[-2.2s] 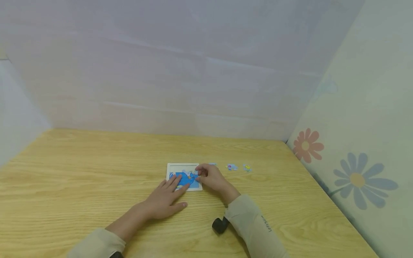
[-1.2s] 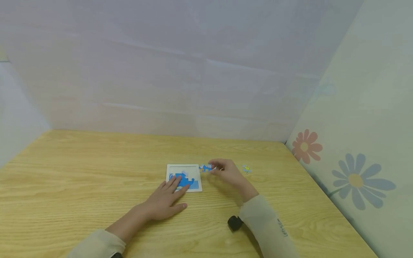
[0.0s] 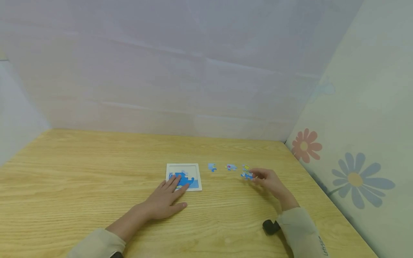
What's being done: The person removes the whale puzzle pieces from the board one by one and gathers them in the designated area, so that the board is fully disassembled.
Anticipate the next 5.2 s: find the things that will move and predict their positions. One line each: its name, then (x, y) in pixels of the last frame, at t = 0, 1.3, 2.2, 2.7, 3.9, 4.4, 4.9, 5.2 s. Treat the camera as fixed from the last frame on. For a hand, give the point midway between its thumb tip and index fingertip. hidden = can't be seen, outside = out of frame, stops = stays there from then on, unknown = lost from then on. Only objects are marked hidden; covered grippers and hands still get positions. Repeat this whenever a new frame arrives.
right hand: (245, 176) (247, 181) (224, 169) (195, 169) (181, 177) stops

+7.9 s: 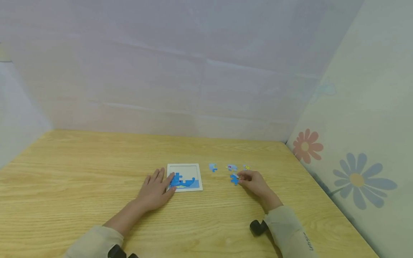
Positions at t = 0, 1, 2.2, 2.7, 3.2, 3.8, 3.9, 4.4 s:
right hand: (233, 179) (231, 174) (175, 172) (172, 176) stops

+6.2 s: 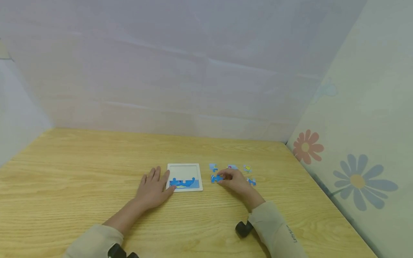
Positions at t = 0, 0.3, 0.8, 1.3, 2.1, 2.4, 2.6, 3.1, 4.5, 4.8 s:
right hand: (213, 179) (212, 179) (212, 179) (209, 173) (189, 181) (187, 182) (187, 182) (186, 182) (189, 181) (190, 178)

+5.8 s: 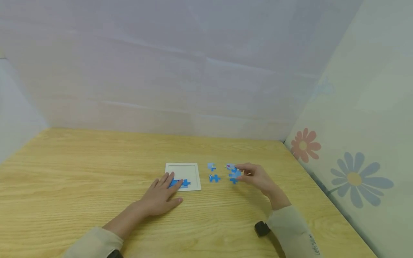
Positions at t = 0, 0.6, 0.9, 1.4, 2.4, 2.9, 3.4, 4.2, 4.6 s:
light blue corner puzzle piece: (236, 173) (252, 184) (254, 189) (254, 193) stops
right hand: (231, 172) (246, 183) (249, 188) (248, 192) (249, 191) (245, 180) (219, 174) (183, 181) (179, 184)

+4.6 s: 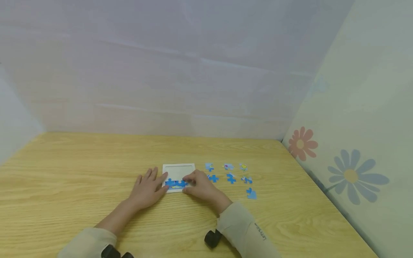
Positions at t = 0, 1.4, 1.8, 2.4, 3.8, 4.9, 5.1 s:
blue whale-belly puzzle piece: (181, 184) (181, 183) (190, 179) (219, 172) (235, 190) stops
right hand: (177, 185) (177, 183) (187, 179) (216, 173) (233, 190) (233, 185) (234, 181)

